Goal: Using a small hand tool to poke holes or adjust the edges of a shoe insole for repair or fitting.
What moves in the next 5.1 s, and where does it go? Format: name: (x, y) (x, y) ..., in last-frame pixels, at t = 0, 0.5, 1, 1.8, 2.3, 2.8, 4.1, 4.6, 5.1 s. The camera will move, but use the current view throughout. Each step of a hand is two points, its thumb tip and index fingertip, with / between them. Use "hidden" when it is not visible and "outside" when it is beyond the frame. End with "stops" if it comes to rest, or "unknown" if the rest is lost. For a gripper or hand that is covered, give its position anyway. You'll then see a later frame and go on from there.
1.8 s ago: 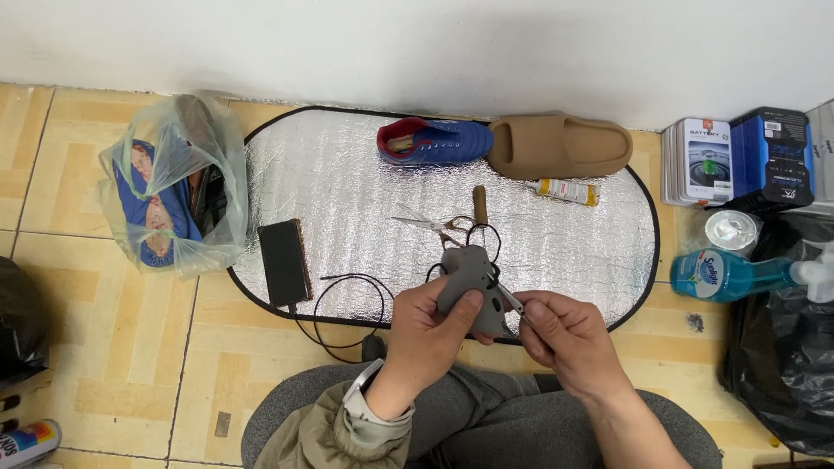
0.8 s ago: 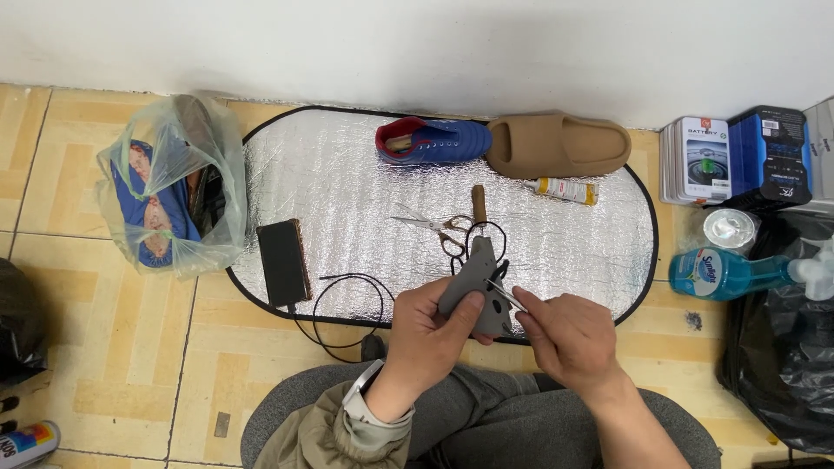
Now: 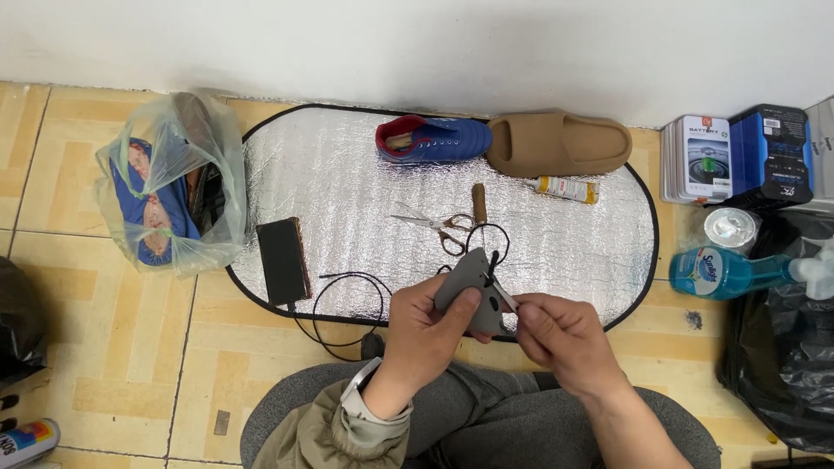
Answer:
small metal hand tool: (511, 302) (507, 296) (506, 291) (509, 292) (509, 295) (496, 287) (500, 286) (503, 291) (507, 300)
right hand: (528, 310)/(499, 306) (519, 315)/(510, 292) (521, 306)/(517, 288) (524, 306)/(523, 291) (523, 307)/(507, 293) (517, 299)/(507, 285) (520, 293)/(515, 290) (521, 297)/(519, 287) (522, 308)/(501, 311)

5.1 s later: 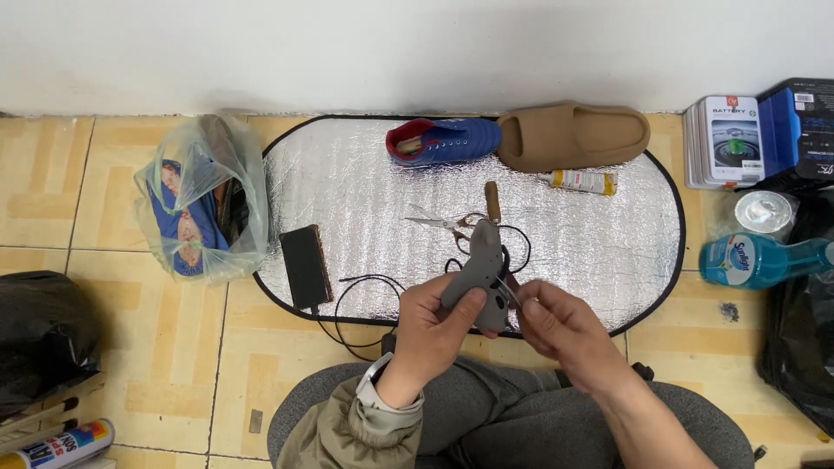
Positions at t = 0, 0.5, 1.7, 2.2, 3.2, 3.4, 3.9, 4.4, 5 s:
small metal hand tool: (515, 298) (509, 292) (517, 292) (516, 301) (514, 288) (515, 295) (513, 285) (504, 287) (504, 284)
left hand: (481, 299)/(489, 294) (479, 296)/(486, 294) (479, 295)/(489, 288) (478, 296)/(488, 294) (476, 295)/(486, 285) (481, 298)/(492, 299) (474, 290)/(484, 281) (475, 293)/(485, 289) (472, 289)/(482, 277)
right hand: (530, 306)/(510, 310) (528, 297)/(531, 300) (533, 305)/(520, 301) (533, 310)/(513, 312) (526, 298)/(530, 288) (526, 305)/(522, 293) (526, 299)/(532, 284) (526, 294)/(519, 283) (523, 296)/(518, 283)

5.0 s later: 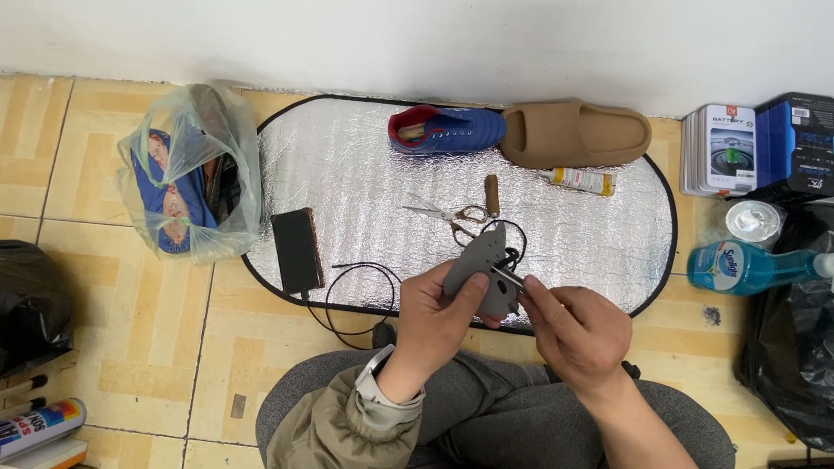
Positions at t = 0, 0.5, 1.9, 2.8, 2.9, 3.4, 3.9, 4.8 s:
small metal hand tool: (513, 280) (521, 290) (510, 282) (515, 286) (511, 287) (528, 302) (516, 290) (531, 305)
left hand: (483, 284)/(493, 272) (485, 287)/(495, 278) (483, 286)/(494, 280) (482, 284)/(493, 275) (483, 285)/(494, 279) (488, 290)/(499, 286) (484, 289)/(494, 283) (489, 293)/(499, 289)
right hand: (531, 294)/(530, 281) (541, 301)/(521, 287) (532, 294)/(526, 280) (530, 306)/(530, 286) (525, 303)/(527, 291) (548, 298)/(529, 309) (533, 311)/(523, 293) (549, 302)/(527, 313)

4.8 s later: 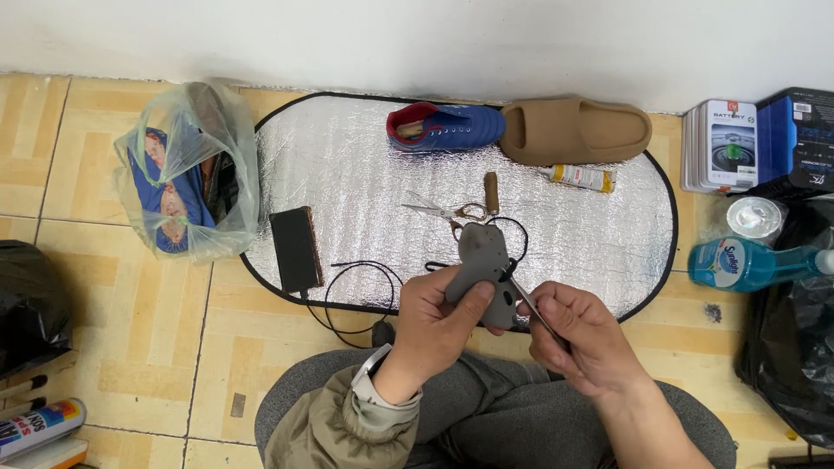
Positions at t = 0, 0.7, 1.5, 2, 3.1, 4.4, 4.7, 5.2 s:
small metal hand tool: (530, 304) (514, 290) (512, 290) (525, 290) (512, 283) stops
right hand: (548, 300)/(526, 311) (528, 312)/(519, 293) (528, 303)/(527, 288) (537, 311)/(534, 288) (534, 292)/(528, 283) (533, 290)/(527, 279) (533, 290)/(530, 284) (527, 291)/(524, 285)

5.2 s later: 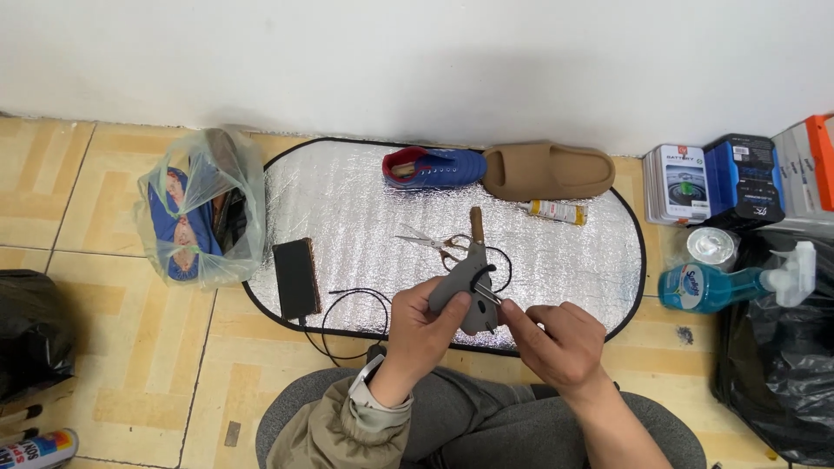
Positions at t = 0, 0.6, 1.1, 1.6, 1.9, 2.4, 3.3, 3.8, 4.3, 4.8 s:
small metal hand tool: (493, 297) (500, 304) (496, 302) (494, 300) (495, 299) (495, 300) (502, 300) (501, 301) (508, 311) (499, 303)

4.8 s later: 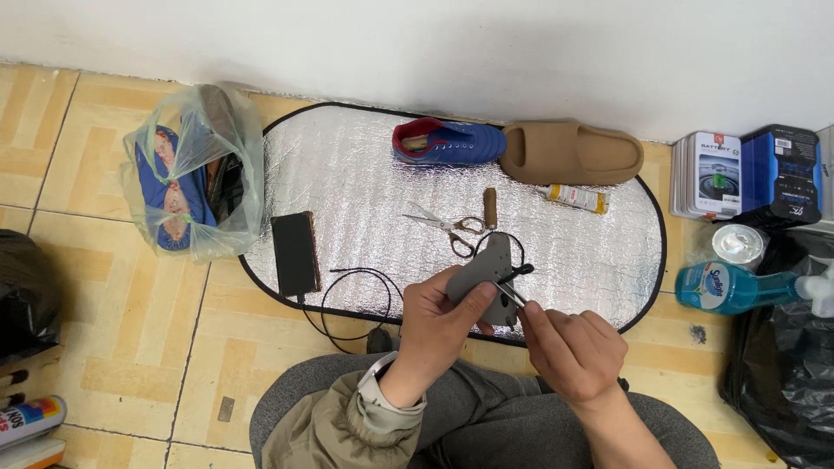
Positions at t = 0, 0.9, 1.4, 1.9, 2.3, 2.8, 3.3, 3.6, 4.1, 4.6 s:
small metal hand tool: (515, 296) (519, 299) (526, 309) (517, 297) (522, 298) (526, 308) (510, 290) (507, 289) (506, 284) (518, 296)
left hand: (490, 291)/(494, 284) (489, 292)/(495, 285) (492, 295)/(496, 288) (489, 294)/(493, 285) (490, 293)/(494, 284) (490, 292)/(494, 282) (490, 291)/(492, 281) (486, 292)/(486, 272) stops
right hand: (531, 306)/(530, 306) (525, 318)/(531, 298) (546, 311)/(520, 311) (528, 316)/(523, 299) (526, 318)/(530, 297) (543, 308)/(519, 304) (525, 305)/(526, 295) (529, 302)/(526, 296) (530, 297)/(521, 288) (536, 312)/(518, 293)

